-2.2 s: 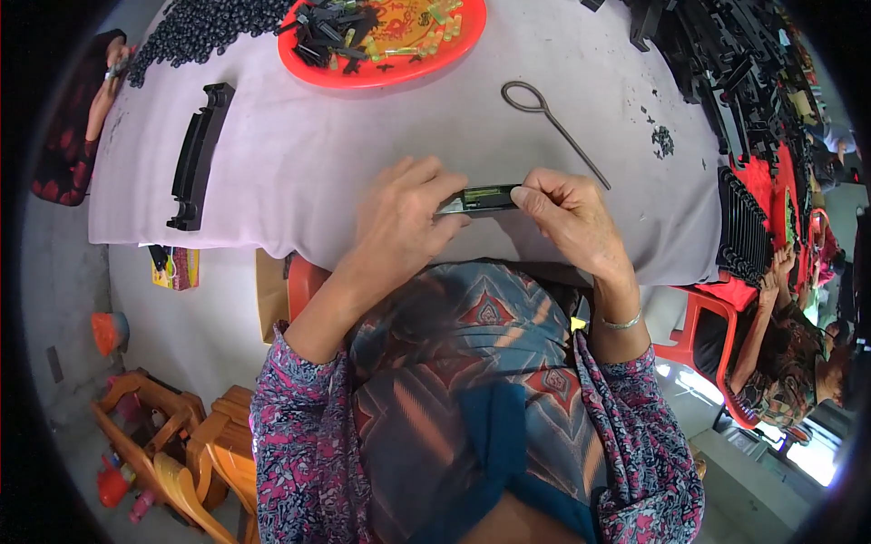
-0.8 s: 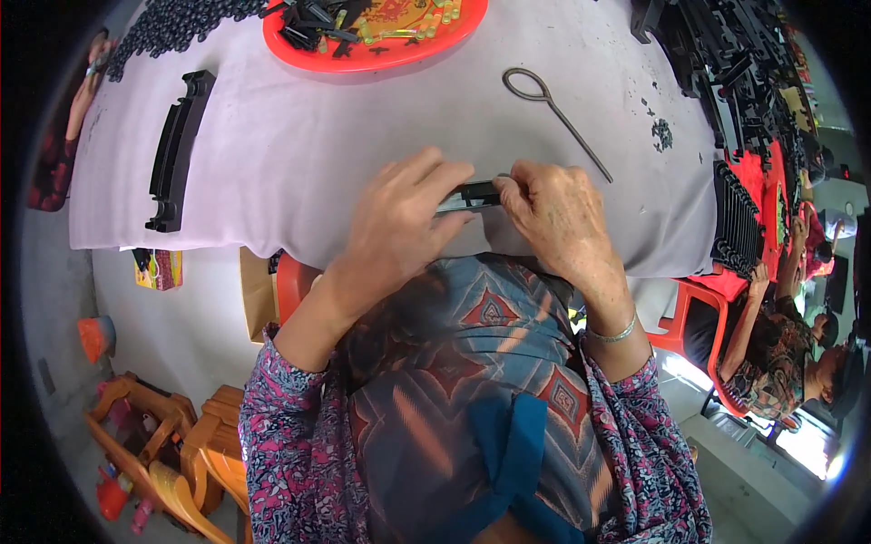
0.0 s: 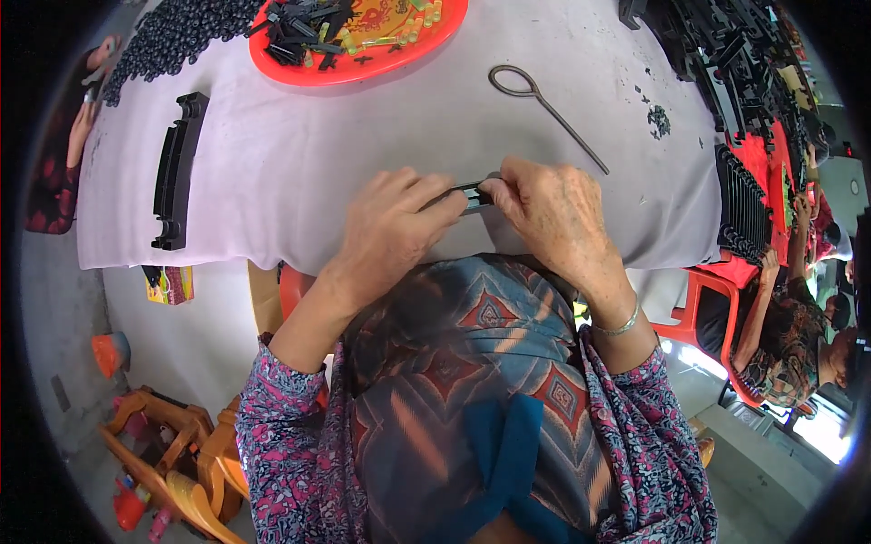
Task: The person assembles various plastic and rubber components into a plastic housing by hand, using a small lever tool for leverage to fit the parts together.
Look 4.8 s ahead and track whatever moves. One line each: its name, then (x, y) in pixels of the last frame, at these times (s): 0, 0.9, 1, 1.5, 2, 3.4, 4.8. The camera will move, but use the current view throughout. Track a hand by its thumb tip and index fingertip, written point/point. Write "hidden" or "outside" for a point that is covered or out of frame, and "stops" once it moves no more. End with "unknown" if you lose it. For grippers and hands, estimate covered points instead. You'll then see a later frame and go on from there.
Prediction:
metal lever rod with loop handle: (548, 107) (548, 107) (548, 107) (548, 107) (548, 107) (521, 102) (568, 163)
left hand: (444, 219)/(456, 203) (447, 219)/(451, 199) (446, 220)/(451, 200) (447, 217)/(452, 198) (445, 218)/(448, 202) (468, 221)/(493, 201) (473, 221)/(495, 202)
right hand: (494, 186)/(513, 191) (480, 220)/(478, 205) (479, 220)/(478, 206) (486, 215)/(485, 207) (518, 142)/(523, 125) (491, 97)/(511, 91) (574, 109)/(584, 163)

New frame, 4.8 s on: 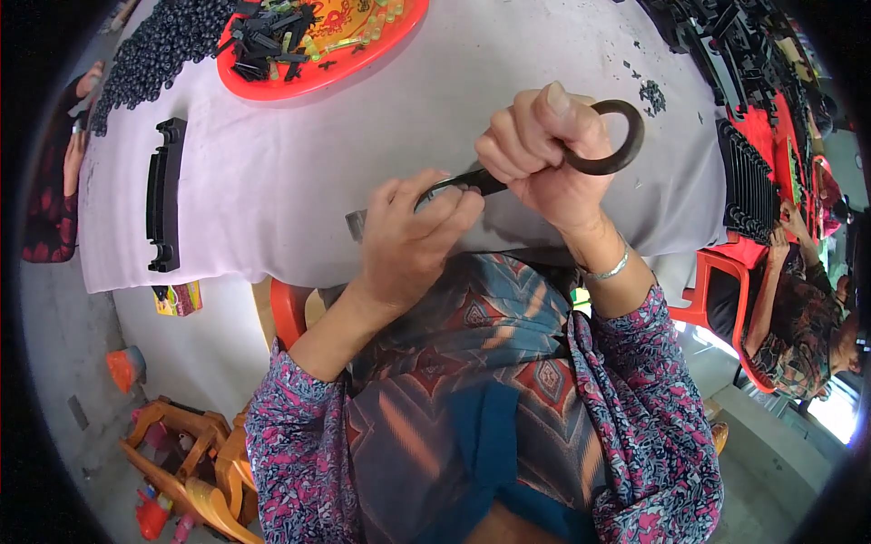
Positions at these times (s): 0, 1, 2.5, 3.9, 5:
metal lever rod with loop handle: (538, 154) (567, 130) (550, 128) (447, 169) (465, 158)
right hand: (538, 94)/(558, 152) (596, 61)/(589, 137) (612, 74)/(560, 134) (429, 190)/(425, 160) (425, 181)/(412, 140)

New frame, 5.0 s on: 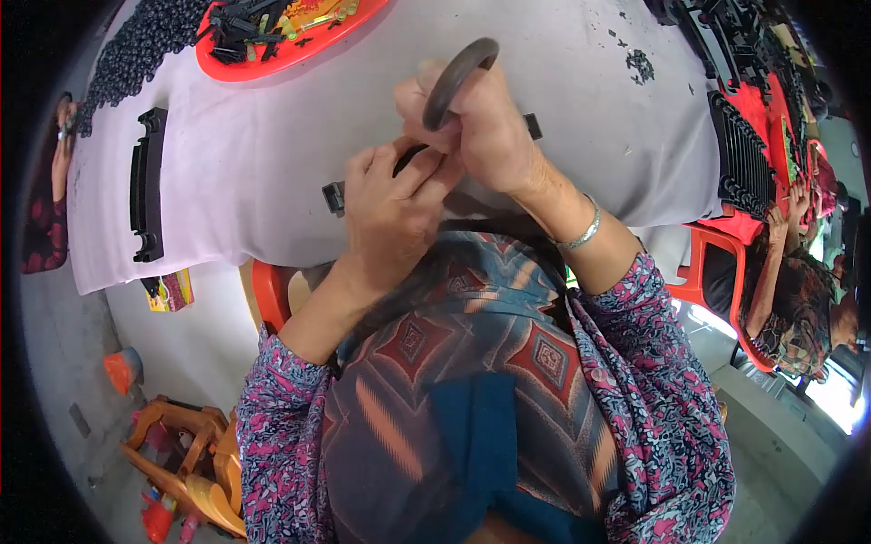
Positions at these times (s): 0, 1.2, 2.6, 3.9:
long black plastic housing: (419, 158) (428, 165) (440, 162) (444, 161)
metal lever rod with loop handle: (438, 117) (542, 106) stops
left hand: (433, 196)/(449, 165) (439, 196)/(455, 167) (421, 192)/(442, 165) (436, 155)/(435, 141)
right hand: (400, 146)/(385, 105) (603, 50)/(557, 115) (591, 60)/(565, 113) (603, 55)/(571, 108)

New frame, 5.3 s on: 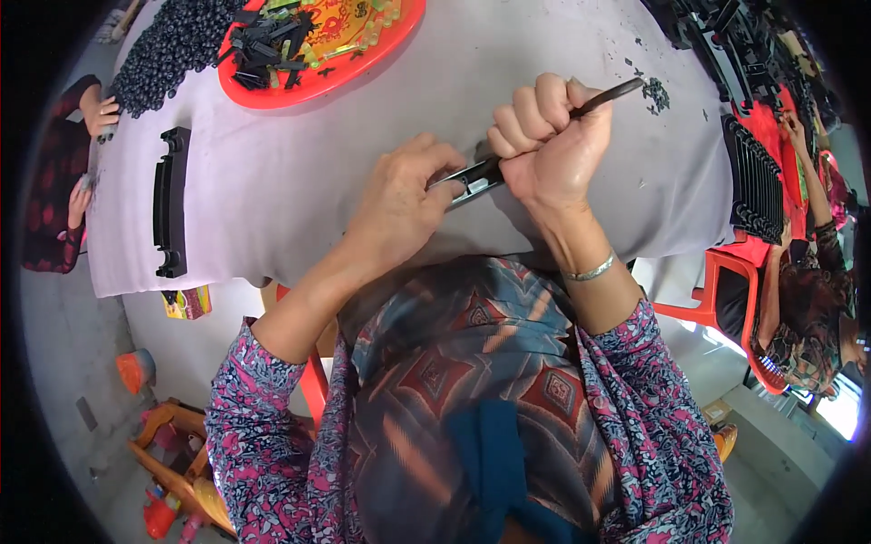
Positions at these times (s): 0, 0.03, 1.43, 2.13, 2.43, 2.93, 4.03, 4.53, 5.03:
left hand: (452, 185)/(454, 168) (453, 185)/(455, 167) (461, 184)/(467, 168) (463, 180)/(471, 161) (462, 174)/(466, 154) (455, 182)/(470, 163) (450, 182)/(459, 162) (452, 181)/(461, 160) (454, 182)/(467, 162)

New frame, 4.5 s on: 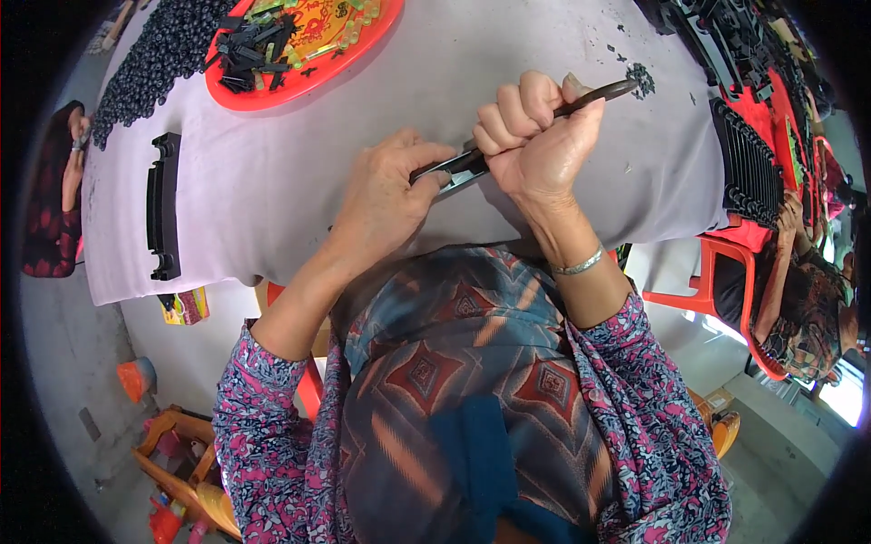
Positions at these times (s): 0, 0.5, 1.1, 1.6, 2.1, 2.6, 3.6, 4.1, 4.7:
long black plastic housing: (444, 180) (444, 177) (442, 177) (444, 172) (431, 183) (422, 185) (423, 187) (424, 212) (417, 206)
metal lever rod with loop handle: (527, 126) (530, 125) (523, 124) (524, 123) (577, 116) (624, 134) (568, 107) (531, 115) (524, 116)
left hand: (437, 174)/(445, 153) (439, 175)/(451, 155) (440, 174)/(452, 154) (437, 172)/(447, 150) (428, 189)/(429, 159) (419, 199)/(446, 164) (427, 222)/(407, 160) (424, 232)/(419, 183) (423, 234)/(435, 204)
right hand: (578, 73)/(547, 124) (583, 73)/(551, 123) (573, 68)/(545, 115) (570, 62)/(541, 110) (640, 63)/(602, 113) (676, 97)/(642, 133) (628, 51)/(583, 106) (577, 52)/(544, 115) unknown

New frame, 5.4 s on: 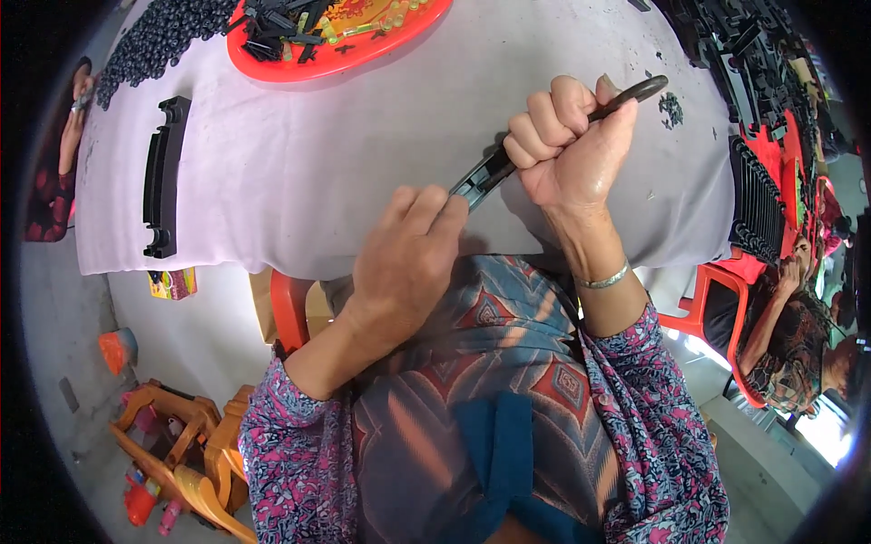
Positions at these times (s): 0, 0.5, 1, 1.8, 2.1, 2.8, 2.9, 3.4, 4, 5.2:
long black plastic housing: (452, 199) (460, 194) (461, 199) (212, 165) (179, 176) (179, 160) (178, 161) (177, 178) stops
metal lever rod with loop handle: (562, 133) (563, 118) (564, 119) (599, 140) (579, 131) (573, 135) (564, 135) stops
long black plastic housing: hidden hidden hidden hidden hidden hidden hidden hidden (640, 2) (443, 150)
left hand: (447, 230)/(461, 200) (450, 226)/(459, 204) (452, 219)/(462, 201) (230, 195)/(217, 175) (196, 190)/(189, 179) (188, 172)/(186, 169) (186, 178)/(179, 168) (284, 174)/(277, 151) (293, 175)/(292, 160) (378, 164)/(355, 135)
right hand: (610, 73)/(583, 132) (590, 60)/(573, 114) (588, 63)/(572, 118) (581, 97)/(590, 132) (546, 98)/(556, 112) (537, 104)/(553, 111) (531, 105)/(548, 108) (614, 27)/(623, 31) (635, 14)/(641, 22) (535, 178)/(526, 127)

